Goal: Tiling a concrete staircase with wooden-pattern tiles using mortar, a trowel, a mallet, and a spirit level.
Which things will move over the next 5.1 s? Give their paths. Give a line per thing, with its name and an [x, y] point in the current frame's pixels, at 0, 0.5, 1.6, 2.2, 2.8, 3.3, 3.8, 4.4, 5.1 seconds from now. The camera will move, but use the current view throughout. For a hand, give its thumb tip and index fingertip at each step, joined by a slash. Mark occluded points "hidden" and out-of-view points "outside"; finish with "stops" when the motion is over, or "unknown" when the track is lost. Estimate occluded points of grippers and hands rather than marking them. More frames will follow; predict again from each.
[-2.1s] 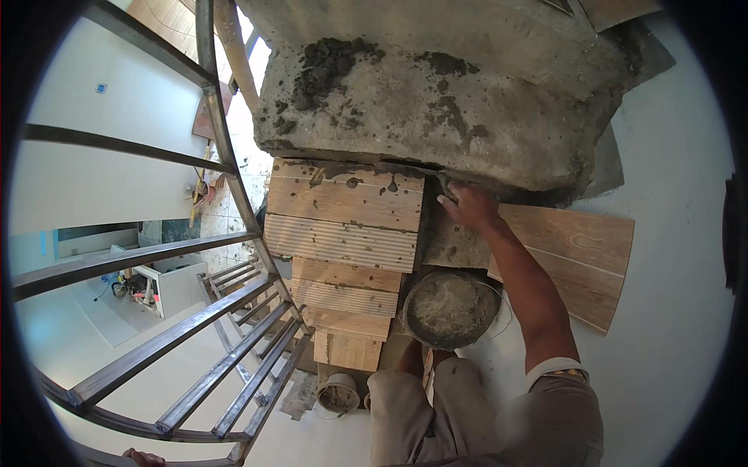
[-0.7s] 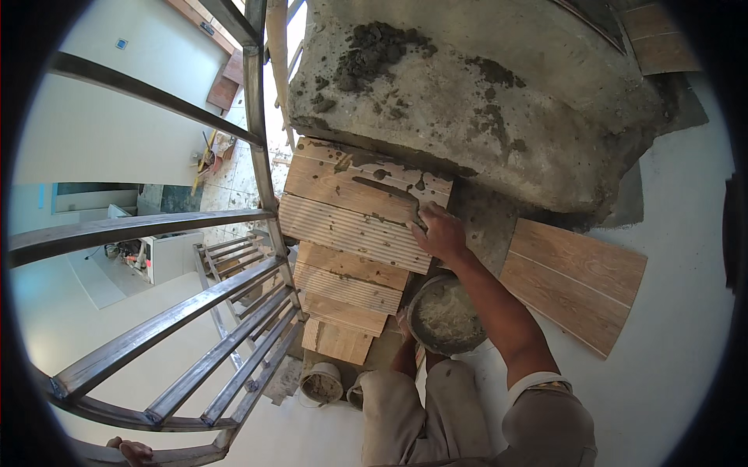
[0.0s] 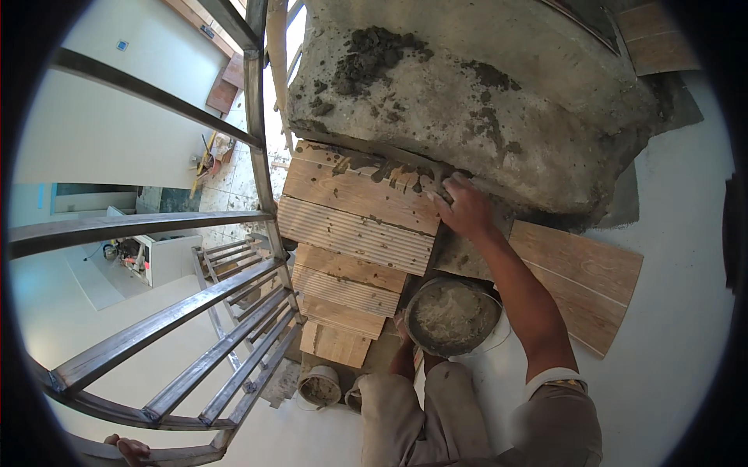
steel trowel with wooden handle: [418, 174] [431, 190] [345, 154] [321, 162] [325, 162] [329, 165] [325, 165] [373, 164] [456, 325]
left hand: [124, 433]/[121, 437] [124, 435]/[123, 439] [126, 443]/[123, 440] [133, 444]/[131, 442] [137, 454]/[150, 455] [131, 446]/[133, 444] [132, 451]/[126, 446] [133, 456]/[125, 448] [112, 429]/[112, 420]
right hand: [436, 200]/[446, 185] [449, 223]/[458, 213] [368, 186]/[380, 173] [339, 191]/[350, 178] [350, 204]/[361, 192] [353, 212]/[368, 202] [323, 202]/[337, 197] [383, 201]/[401, 198] [445, 344]/[453, 346]

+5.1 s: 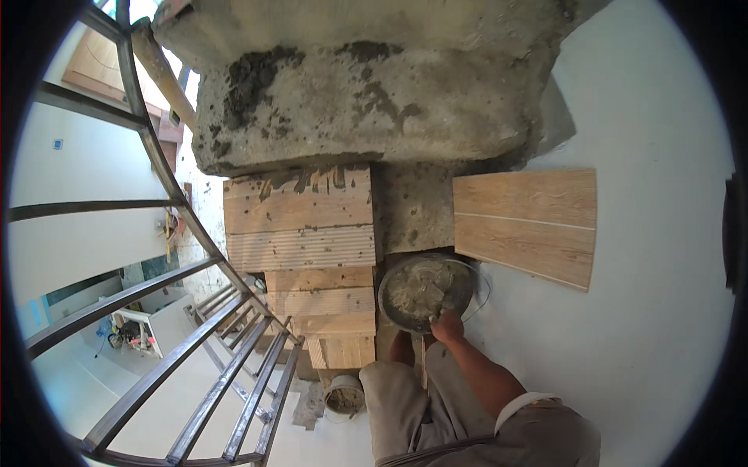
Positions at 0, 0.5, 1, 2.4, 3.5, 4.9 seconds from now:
steel trowel with wooden handle: [431, 299] [414, 300] [437, 326] stops
mortar-backed wood-pattern tile: outside outside outside outside outside [268, 193]
left hand: outside outside [166, 458]/[155, 465] outside outside [311, 195]/[316, 187]
right hand: [430, 320]/[439, 319] [414, 310]/[423, 302] [481, 141]/[497, 117] outside unknown

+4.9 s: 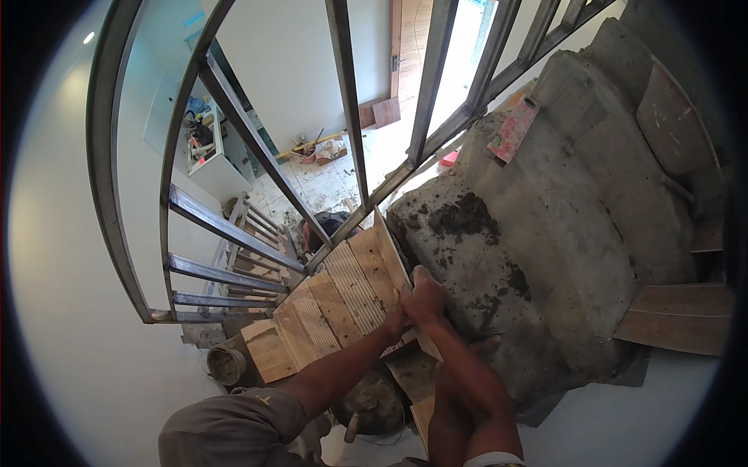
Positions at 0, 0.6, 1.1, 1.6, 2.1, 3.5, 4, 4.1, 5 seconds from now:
mortar-backed wood-pattern tile: [403, 278] [407, 263] [407, 258] [407, 256] [416, 257] [415, 259] [415, 268] stops
mallet with wooden handle: [679, 190] [679, 190] [679, 190] [679, 190] [679, 190] [700, 237] [475, 287] [412, 315] [391, 308]
left hand: [408, 298]/[411, 295] [413, 281]/[420, 287] [419, 275]/[424, 276] [420, 273]/[424, 273] [419, 275]/[431, 280] [448, 296]/[426, 285] [416, 236]/[412, 248] [419, 238]/[411, 249] [420, 252]/[422, 261]
right hand: [404, 284]/[416, 280] [414, 273]/[424, 268] [414, 264]/[424, 258] [415, 264]/[424, 250] [420, 265]/[433, 259] [690, 240]/[688, 241] [492, 334]/[494, 318] [450, 346]/[454, 340] [401, 328]/[405, 332]

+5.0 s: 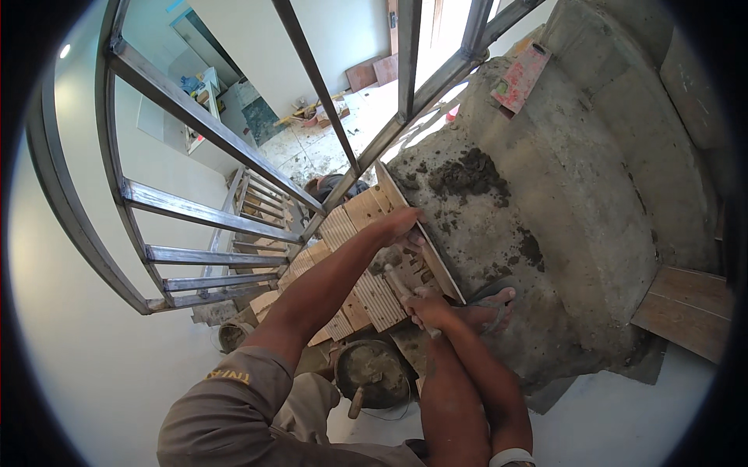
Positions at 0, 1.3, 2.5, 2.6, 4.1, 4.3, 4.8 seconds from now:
mallet with wooden handle: [394, 278] [387, 281] [405, 266] [406, 267] [391, 288] [387, 297] [392, 307]
right hand: [403, 301]/[409, 305] [408, 307]/[412, 310] [412, 298]/[415, 300] [412, 300]/[417, 302] [406, 323]/[413, 314] [403, 329]/[410, 315] [403, 337]/[408, 323]

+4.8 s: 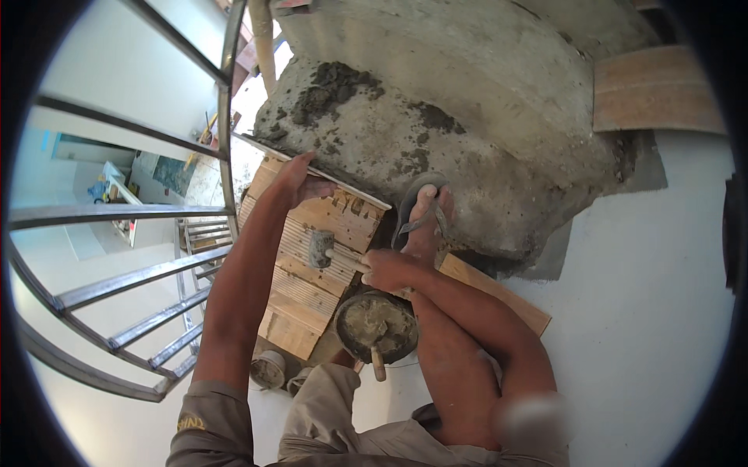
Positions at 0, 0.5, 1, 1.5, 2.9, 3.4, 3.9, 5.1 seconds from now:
mortar-backed wood-pattern tile: [313, 174] [315, 175] [315, 174] [309, 173] [308, 172] [313, 172] [308, 170] [333, 170]
mallet with wooden handle: [338, 256] [345, 231] [351, 234] [297, 225] [342, 253] [364, 230] [361, 231] [357, 214]
left hand: [312, 153]/[325, 166] [311, 153]/[325, 164] [317, 150]/[329, 160] [353, 168]/[349, 185] [346, 174]/[347, 180] [346, 173]/[347, 179] [342, 171]/[348, 185] [336, 167]/[337, 173]
right hand: [364, 278]/[364, 261] [371, 271]/[376, 262] [375, 270]/[385, 264] [338, 243]/[342, 236] [366, 278]/[371, 266] [382, 271]/[390, 262] [384, 264]/[394, 252] [363, 250]/[372, 242]

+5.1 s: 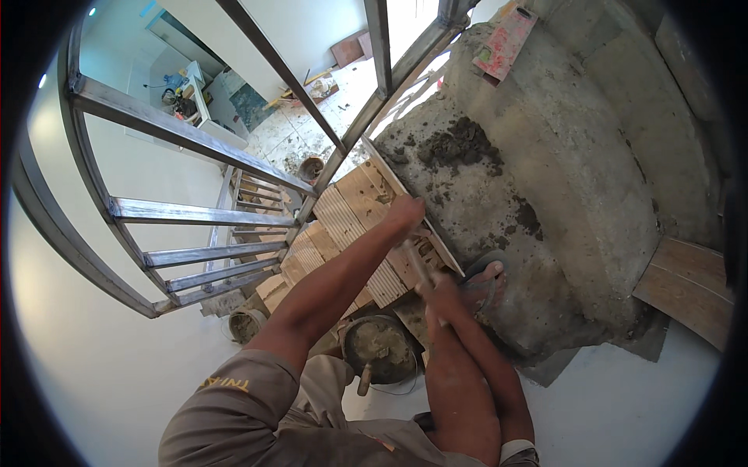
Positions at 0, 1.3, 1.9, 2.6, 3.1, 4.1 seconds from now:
mortar-backed wood-pattern tile: [409, 207] [391, 205] stops
mallet with wooden handle: [413, 256] [380, 269] [390, 259] [383, 268] [352, 202] [385, 278]
left hand: [414, 206]/[411, 211] [409, 209]/[398, 212] [407, 200]/[407, 212] [403, 204]/[405, 210] [413, 224]/[402, 214] [420, 216]/[407, 214]
right hand: [405, 288]/[412, 283] [395, 292]/[400, 286] [401, 283]/[408, 276] [398, 289]/[401, 280] [372, 258]/[380, 253] [394, 296]/[401, 282]

